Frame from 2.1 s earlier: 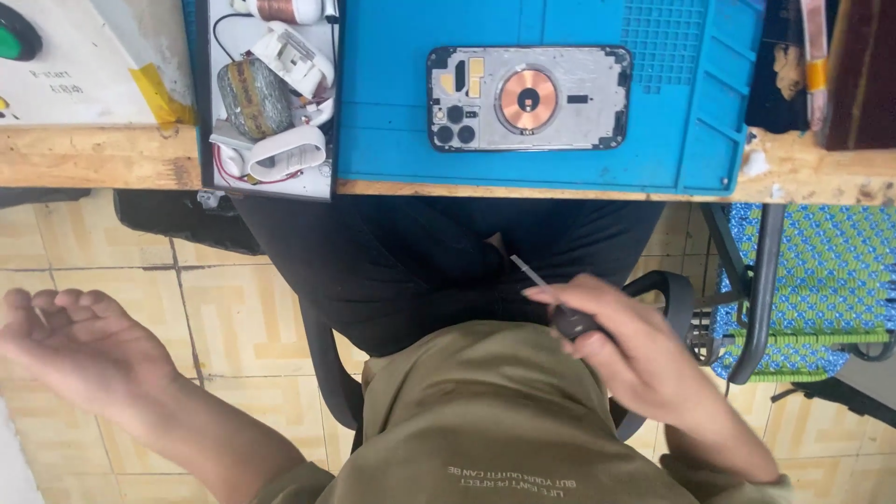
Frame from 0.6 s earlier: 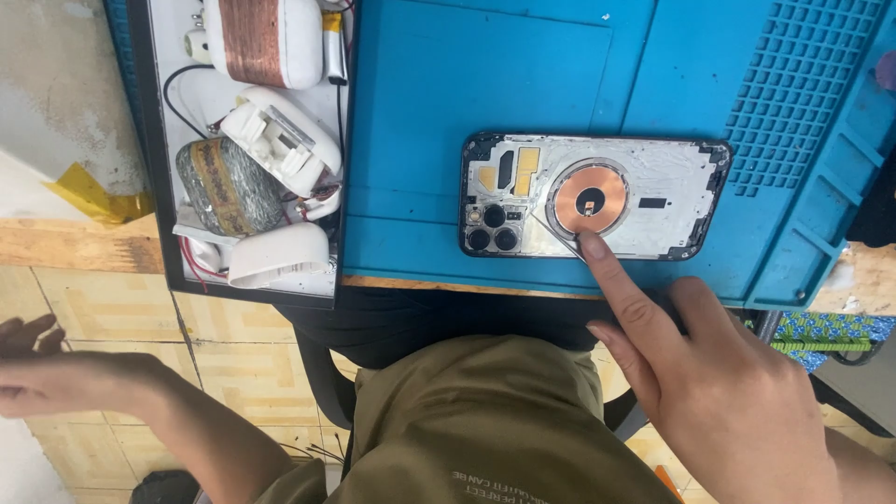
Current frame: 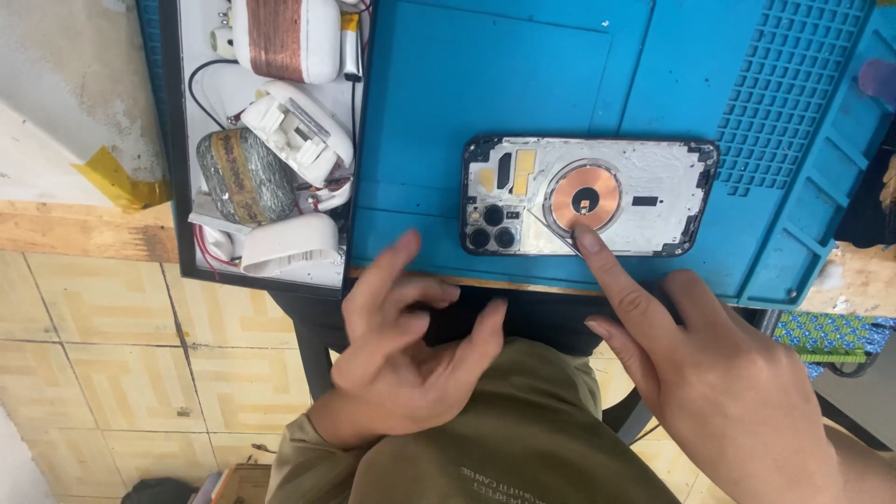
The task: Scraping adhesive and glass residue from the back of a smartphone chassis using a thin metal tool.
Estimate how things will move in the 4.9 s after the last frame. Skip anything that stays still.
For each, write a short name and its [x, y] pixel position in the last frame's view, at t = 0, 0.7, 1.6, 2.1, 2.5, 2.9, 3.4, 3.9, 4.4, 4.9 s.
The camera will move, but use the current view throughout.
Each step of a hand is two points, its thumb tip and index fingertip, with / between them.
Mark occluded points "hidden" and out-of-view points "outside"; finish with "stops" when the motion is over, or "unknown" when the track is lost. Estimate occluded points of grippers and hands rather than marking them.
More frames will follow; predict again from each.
left hand: [494, 321]/[422, 324] [511, 278]/[442, 270] [509, 276]/[448, 259] [510, 275]/[448, 259] [510, 273]/[448, 256] [509, 273]/[447, 258] [510, 274]/[445, 257] [508, 274]/[446, 254] [499, 274]/[453, 250] [495, 279]/[456, 245]
right hand: [599, 331]/[585, 243] [600, 339]/[586, 249] [602, 349]/[580, 261] [600, 351]/[579, 260] [604, 347]/[574, 262] [603, 352]/[577, 263] [608, 356]/[579, 267] [617, 358]/[579, 275] [613, 357]/[575, 275] [600, 355]/[567, 272]

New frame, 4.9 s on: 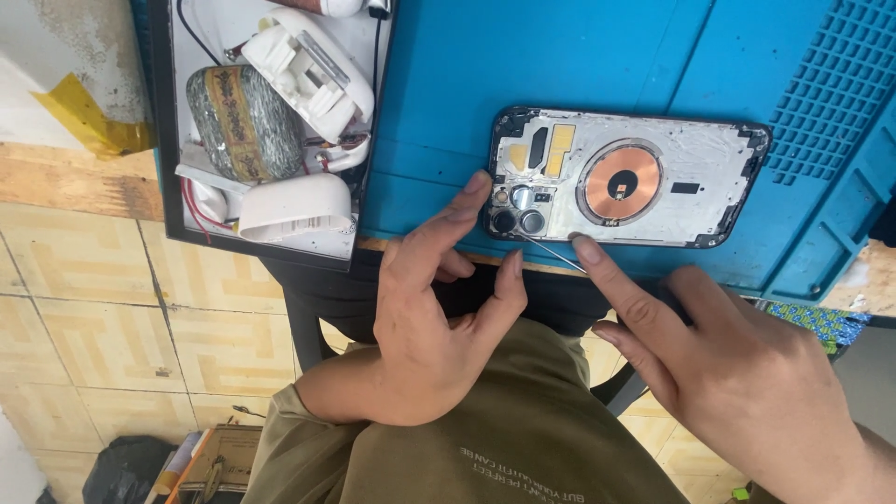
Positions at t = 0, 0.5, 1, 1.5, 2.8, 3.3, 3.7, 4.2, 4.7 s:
black-handled tool with thin metal tip: [637, 297] [634, 296] [627, 297] [620, 298] [607, 432] [539, 490] outside outside [505, 461]
left hand: [516, 259]/[478, 220] [517, 260]/[479, 218] [519, 260]/[479, 214] [518, 262]/[479, 214] [513, 474]/[518, 466] outside outside outside [503, 439]/[517, 443]
right hand: [613, 343]/[589, 255] [606, 339]/[584, 252] [601, 340]/[577, 252] [592, 341]/[566, 251] [586, 466]/[542, 410] outside/[483, 471] outside/[459, 494] outside [517, 439]/[481, 417]

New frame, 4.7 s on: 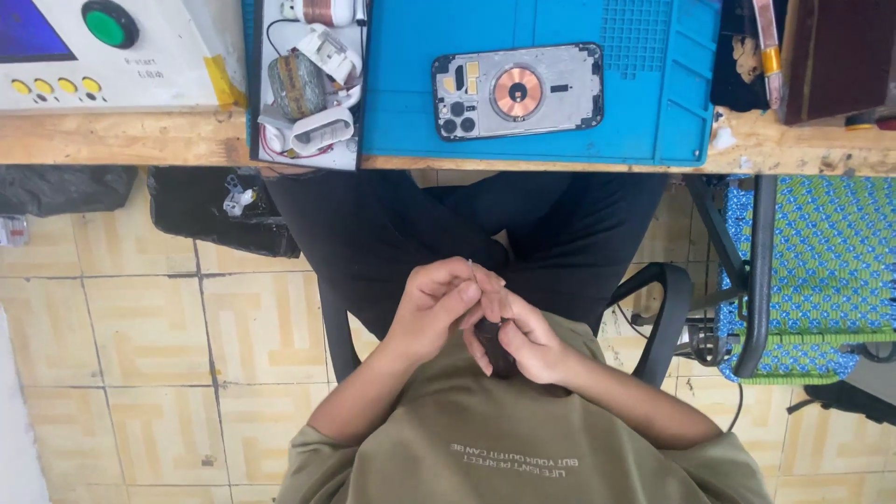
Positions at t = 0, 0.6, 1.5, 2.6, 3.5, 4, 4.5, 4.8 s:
black-handled tool with thin metal tip: [490, 329] [485, 320] [486, 311] [490, 315] [444, 308] [455, 351] [468, 340] [480, 343]
left hand: [476, 283]/[490, 293] [467, 261]/[487, 255] [459, 246]/[475, 235] [456, 242]/[477, 226] [441, 248]/[464, 249] [470, 264]/[499, 283] [487, 266]/[512, 257] [517, 297]/[516, 253]
right hand: [505, 327]/[471, 310] [500, 310]/[466, 316] [495, 308]/[470, 308] [511, 297]/[469, 320] [516, 256]/[505, 246] outside unknown

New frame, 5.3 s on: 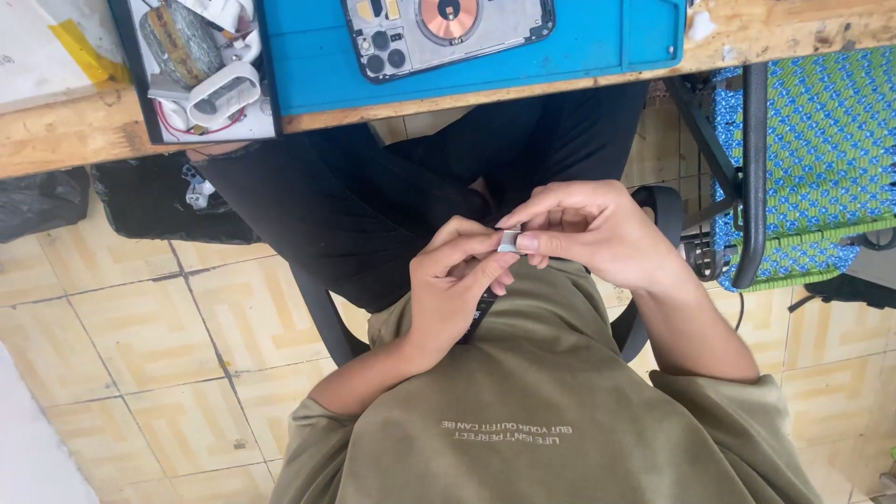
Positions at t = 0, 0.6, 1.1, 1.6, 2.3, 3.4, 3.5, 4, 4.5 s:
black-handled tool with thin metal tip: [484, 297] [479, 292] [470, 292] [445, 300] [394, 235] [514, 129] [518, 113] [516, 107] [513, 103]
small metal razor blade: [511, 242] [502, 227] [495, 233] hidden hidden hidden hidden hidden hidden
left hand: [511, 254]/[508, 233] [501, 238]/[501, 228] [499, 248]/[492, 227] [455, 226]/[489, 224] [313, 209]/[337, 212] [67, 228]/[63, 207] [106, 197]/[107, 184] [148, 258]/[167, 278] [248, 282]/[229, 266]
right hand: [519, 245]/[510, 221] [508, 227]/[503, 217] [506, 230]/[491, 210] unknown

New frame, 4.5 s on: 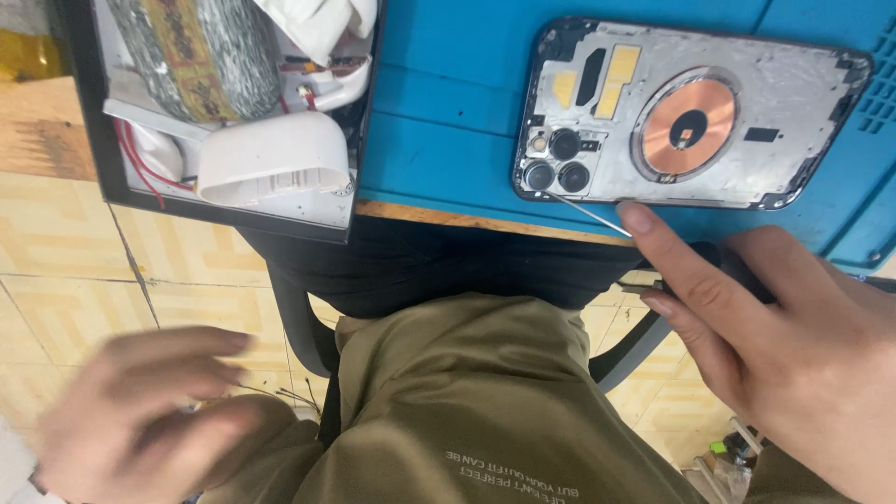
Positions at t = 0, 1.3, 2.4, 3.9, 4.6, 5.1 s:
black-handled tool with thin metal tip: [680, 260] [692, 250] [709, 247] [700, 240] [649, 278] [604, 291]
left hand: [259, 407]/[234, 384] [536, 249]/[473, 280] [532, 238]/[474, 254] [533, 239]/[470, 241] [517, 237]/[460, 257] [519, 242]/[453, 268]
right hand: [667, 310]/[639, 211] [668, 303]/[625, 211] [697, 305]/[652, 206] [693, 289]/[640, 206] [613, 305]/[611, 221] [570, 305]/[586, 222]

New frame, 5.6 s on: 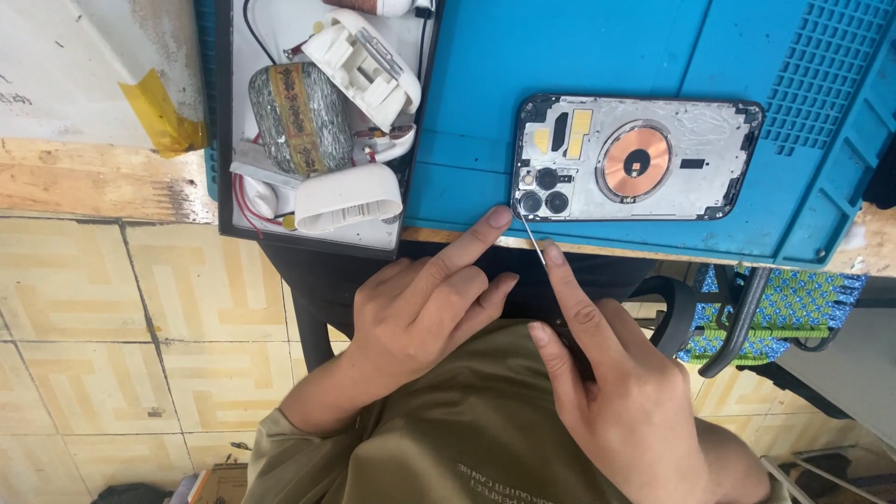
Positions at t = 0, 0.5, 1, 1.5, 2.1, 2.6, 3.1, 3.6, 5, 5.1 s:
smartphone chassis with copper coil: [637, 158] [637, 158] [637, 158] [637, 158] [637, 158] [637, 158] [637, 158] [637, 158] [740, 91] [728, 97]
black-handled tool with thin metal tip: [568, 315] [555, 321] [549, 321] [542, 315] [564, 371] [626, 468] [625, 461] [636, 401] [729, 304] [713, 300]
left hand: [509, 272]/[465, 292] [513, 278]/[470, 290] [512, 279]/[468, 293] [497, 272]/[472, 284] [485, 358]/[482, 362] [538, 466]/[532, 484] outside outside [666, 218]/[675, 143] [662, 217]/[661, 147]
right hand: [537, 332]/[551, 259] [526, 336]/[542, 260] [521, 331]/[543, 255] [520, 324]/[539, 250] [549, 406]/[531, 331] [623, 502]/[558, 452] [636, 459]/[565, 477] [653, 416]/[590, 350] [709, 336]/[691, 253] [695, 336]/[678, 252]

